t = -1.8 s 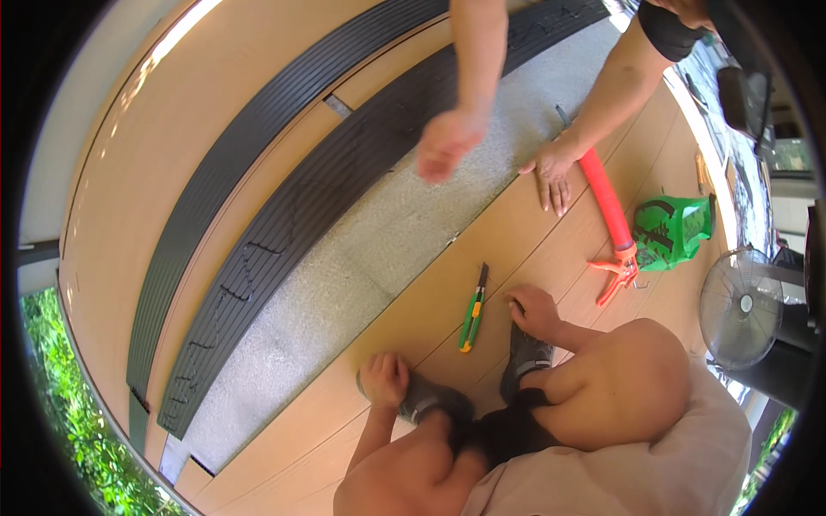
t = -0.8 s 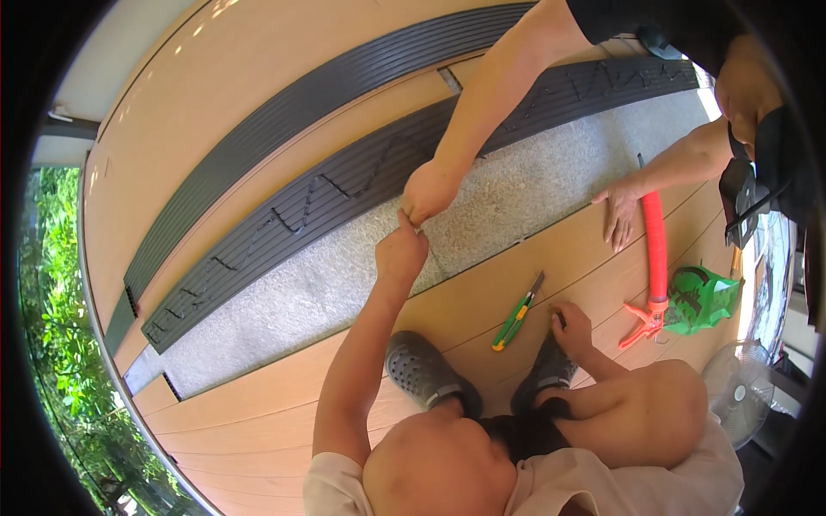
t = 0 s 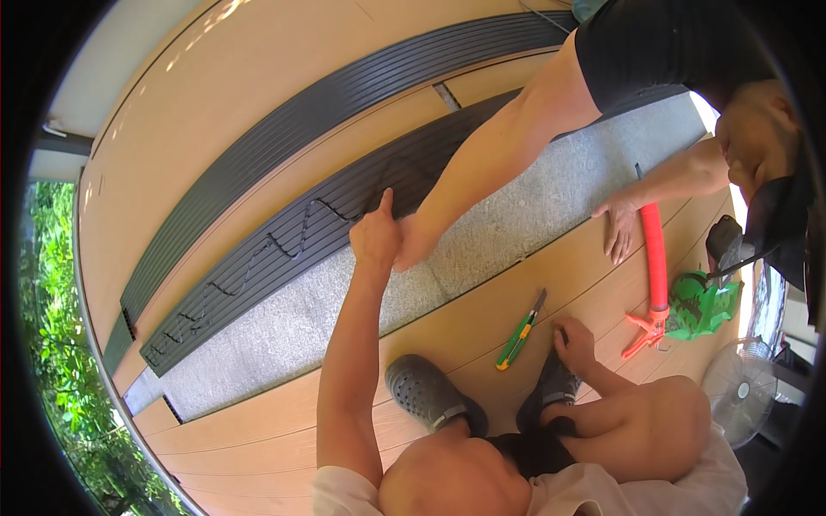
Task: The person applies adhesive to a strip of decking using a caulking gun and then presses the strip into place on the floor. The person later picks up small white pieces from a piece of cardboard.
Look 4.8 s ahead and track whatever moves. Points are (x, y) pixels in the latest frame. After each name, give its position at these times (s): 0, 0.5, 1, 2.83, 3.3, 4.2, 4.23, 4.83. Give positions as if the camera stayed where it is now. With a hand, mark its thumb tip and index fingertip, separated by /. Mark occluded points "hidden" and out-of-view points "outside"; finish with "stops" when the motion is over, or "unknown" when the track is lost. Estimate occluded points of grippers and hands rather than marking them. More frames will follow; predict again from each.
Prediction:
red caulking gun: (656, 264) (656, 264) (656, 264) (725, 356) (643, 477) (577, 499) (580, 498) hidden
left hand: (385, 220)/(387, 191) (394, 261)/(389, 260) (437, 395)/(437, 391) (425, 299)/(421, 299) (466, 263)/(457, 262) (305, 311)/(298, 310) (303, 316)/(296, 315) (250, 264)/(249, 260)
right hand: (558, 332)/(557, 321) (559, 332)/(558, 322) (553, 336)/(550, 325) (676, 380)/(688, 383) (605, 466)/(596, 476) (572, 463)/(565, 459) (574, 460)/(567, 456) (630, 396)/(630, 394)

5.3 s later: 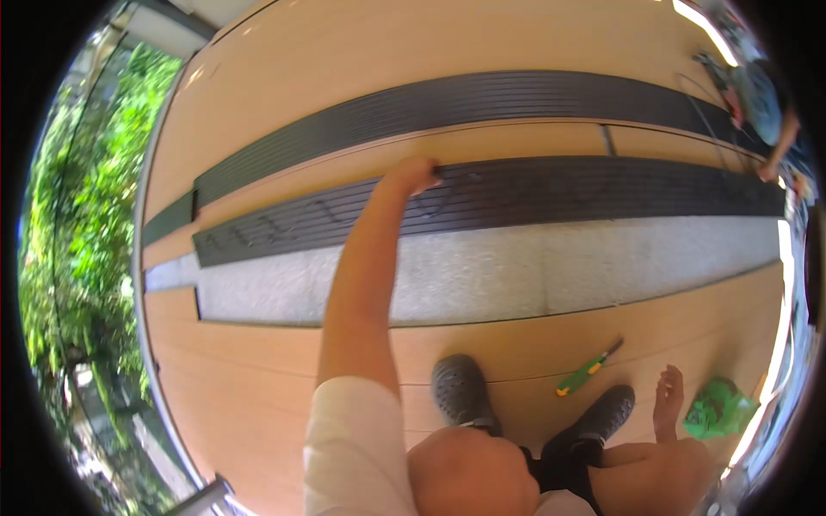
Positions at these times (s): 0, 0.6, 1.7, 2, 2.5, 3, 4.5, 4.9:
long tan decking plank with dark ribbed underside: (529, 190) (517, 207) (580, 230) (566, 237) (531, 243) (533, 251) (532, 262) (532, 261)
left hand: (438, 184)/(436, 172) (445, 209)/(437, 194) (410, 263)/(420, 247) (417, 275)/(427, 266) (444, 293)/(447, 282) (439, 312)/(440, 302) (429, 322)/(433, 308) (438, 312)/(441, 303)
right hand: (662, 382)/(667, 369) (674, 329)/(669, 317) (624, 250)/(623, 234) (614, 266)/(616, 252) (592, 222)/(599, 220) (582, 220)/(601, 225) (574, 238)/(593, 235) (567, 237)/(584, 232)

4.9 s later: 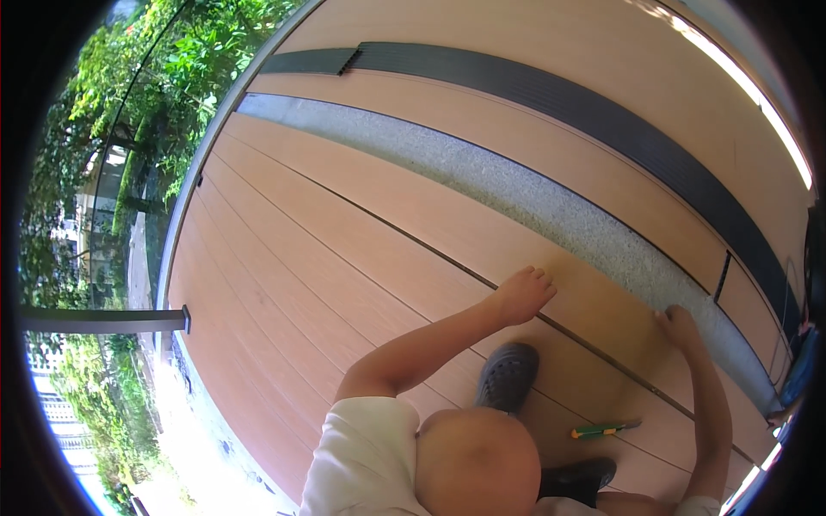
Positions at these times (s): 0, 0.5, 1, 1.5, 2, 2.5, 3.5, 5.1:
long tan decking plank with dark ribbed underside: (607, 313) (597, 316) (603, 320) (626, 330) (628, 331) (624, 331) (629, 337) (624, 330)
left hand: (535, 302)/(542, 296) (546, 261)/(548, 251) (533, 254)/(536, 239) (534, 250)/(536, 233) (533, 251)/(536, 232) (529, 252)/(530, 232) (533, 255)/(534, 242) (525, 262)/(527, 245)
right hand: (658, 314)/(668, 320) (645, 317)/(655, 323) (645, 324)/(651, 323) (678, 328)/(680, 328) (676, 335)/(679, 339) stops

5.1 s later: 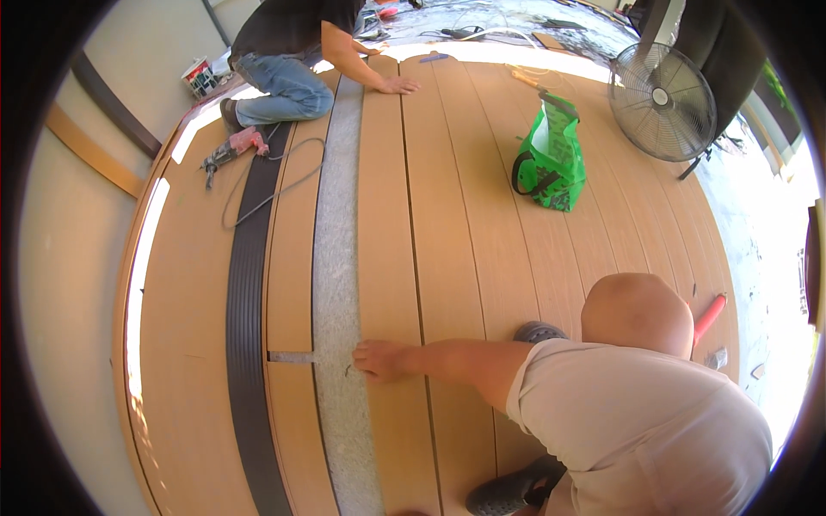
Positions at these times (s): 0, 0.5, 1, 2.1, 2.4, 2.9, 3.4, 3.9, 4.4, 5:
long tan decking plank with dark ribbed underside: (396, 413) (397, 414) (395, 414) (408, 418) (396, 424) (402, 430) (397, 397) (401, 401) (402, 397) (397, 404)
left hand: (407, 513)/(395, 515) (386, 498)/(381, 499) (390, 499)/(381, 501) (391, 501)/(383, 503) (395, 498)/(385, 501) (394, 499)/(383, 502) (398, 490)/(382, 495) (404, 497)/(382, 507) outside outside
right hand: (367, 375)/(364, 368) (364, 364)/(364, 360) (368, 369)/(367, 363) (272, 393)/(245, 366) (356, 384)/(329, 365) (365, 405)/(338, 390) (374, 442)/(345, 433) (396, 460)/(369, 447) stops

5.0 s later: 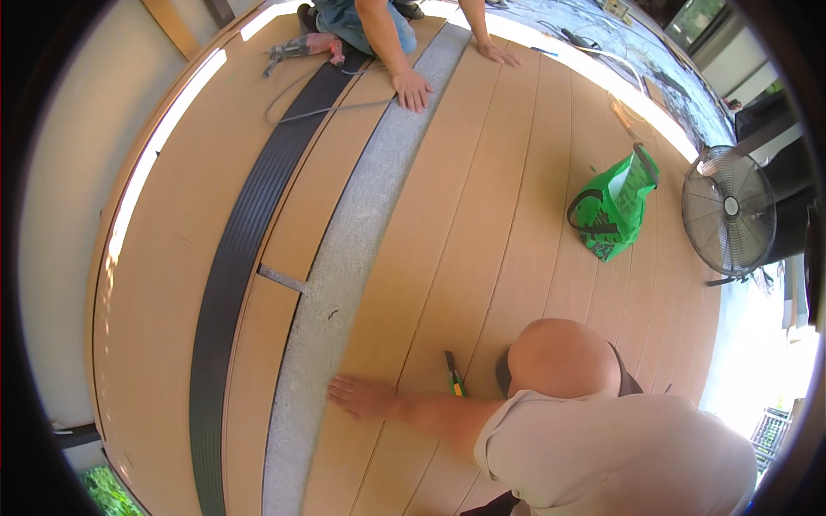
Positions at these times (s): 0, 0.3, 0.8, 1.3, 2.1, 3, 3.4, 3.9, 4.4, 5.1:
long tan decking plank with dark ribbed underside: (370, 359) (377, 348) (368, 391) (347, 477) (322, 494) (344, 426) (352, 414) (351, 407) (350, 405) (363, 390)
left hand: outside outside (311, 515)/(298, 513) (313, 510)/(296, 509) outside (324, 498)/(306, 494) stops
right hand: (347, 414)/(328, 393) (351, 403)/(333, 385) (374, 442)/(359, 425) (321, 499)/(306, 493) (311, 511)/(300, 505) (323, 488)/(308, 480) (292, 429)/(280, 411) (324, 425)/(315, 402) stops

